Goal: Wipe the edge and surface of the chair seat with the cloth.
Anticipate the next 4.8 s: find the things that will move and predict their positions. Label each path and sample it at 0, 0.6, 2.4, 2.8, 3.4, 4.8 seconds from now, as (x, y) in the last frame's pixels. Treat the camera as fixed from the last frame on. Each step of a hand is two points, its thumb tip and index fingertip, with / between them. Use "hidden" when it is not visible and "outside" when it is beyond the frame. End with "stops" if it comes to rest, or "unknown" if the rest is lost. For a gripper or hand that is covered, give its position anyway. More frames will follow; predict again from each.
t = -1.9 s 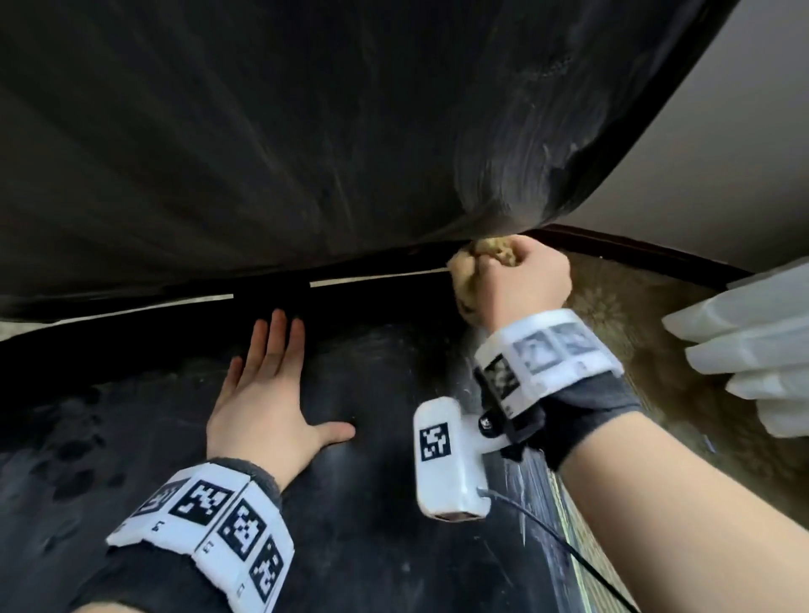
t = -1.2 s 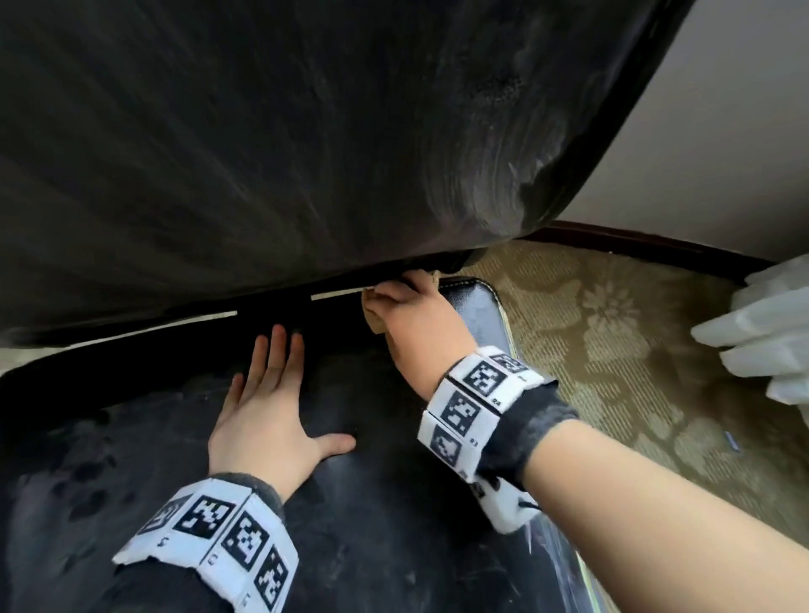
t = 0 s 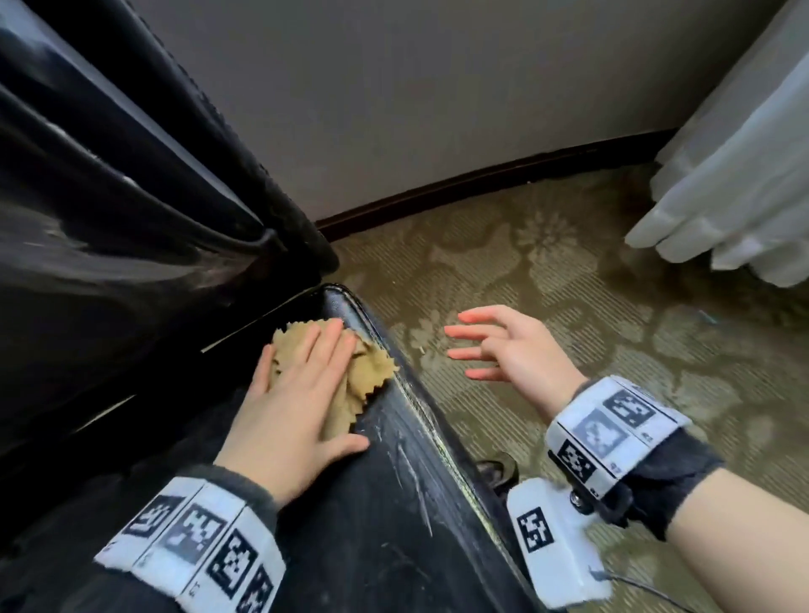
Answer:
tan cleaning cloth: (339, 370) (382, 372) (455, 532) (441, 413) (486, 511) outside
left hand: (377, 424)/(355, 316) (379, 398)/(401, 393) (484, 593)/(518, 557) (421, 440)/(469, 412) (488, 584)/(519, 586) outside/(444, 496)
right hand: (483, 347)/(454, 319) (450, 386)/(403, 357) (516, 440)/(468, 400) (532, 467)/(483, 440) (558, 514)/(506, 481) outside

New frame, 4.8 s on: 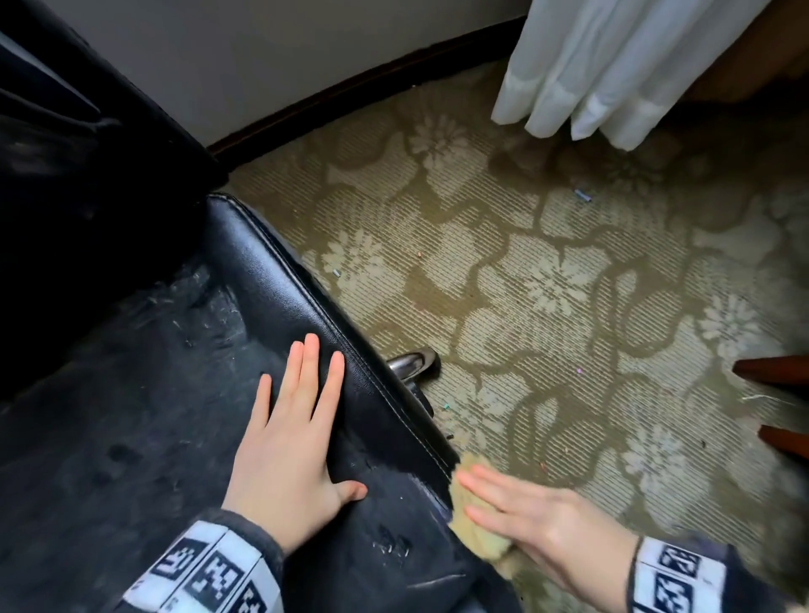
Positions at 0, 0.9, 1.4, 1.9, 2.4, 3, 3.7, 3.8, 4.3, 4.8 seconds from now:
tan cleaning cloth: (478, 509) (442, 478) (443, 492) (397, 428) (288, 274) (363, 368) (459, 513) (493, 561) (497, 551) (504, 572)
left hand: (362, 520)/(334, 362) (395, 447)/(329, 359) (390, 462)/(321, 350) (322, 356)/(223, 250) (320, 351)/(219, 249) (323, 359)/(225, 252) (389, 464)/(307, 329) (390, 465)/(310, 330) (382, 472)/(315, 331) (385, 477)/(313, 331)
right hand: (502, 528)/(456, 499) (471, 499)/(429, 457) (464, 515)/(428, 478) (428, 461)/(386, 403) (307, 277)/(284, 262) (372, 368)/(363, 366) (469, 522)/(446, 506) (498, 569)/(477, 550) (514, 579)/(475, 542) outside/(478, 563)

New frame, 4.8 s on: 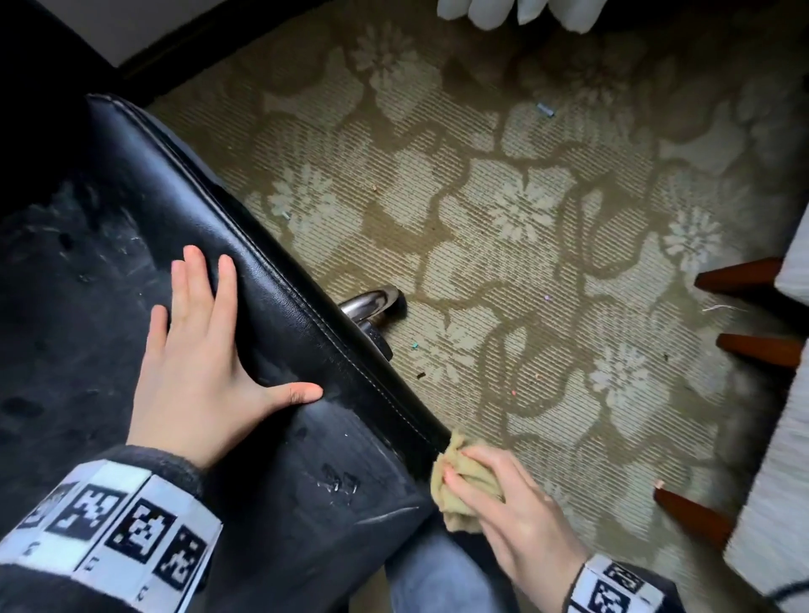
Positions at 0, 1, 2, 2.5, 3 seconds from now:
tan cleaning cloth: (464, 484) (447, 467) outside outside outside
left hand: (324, 401)/(228, 251) (283, 446)/(218, 378) outside outside outside
right hand: (467, 524)/(437, 479) (441, 485)/(435, 441) outside outside outside

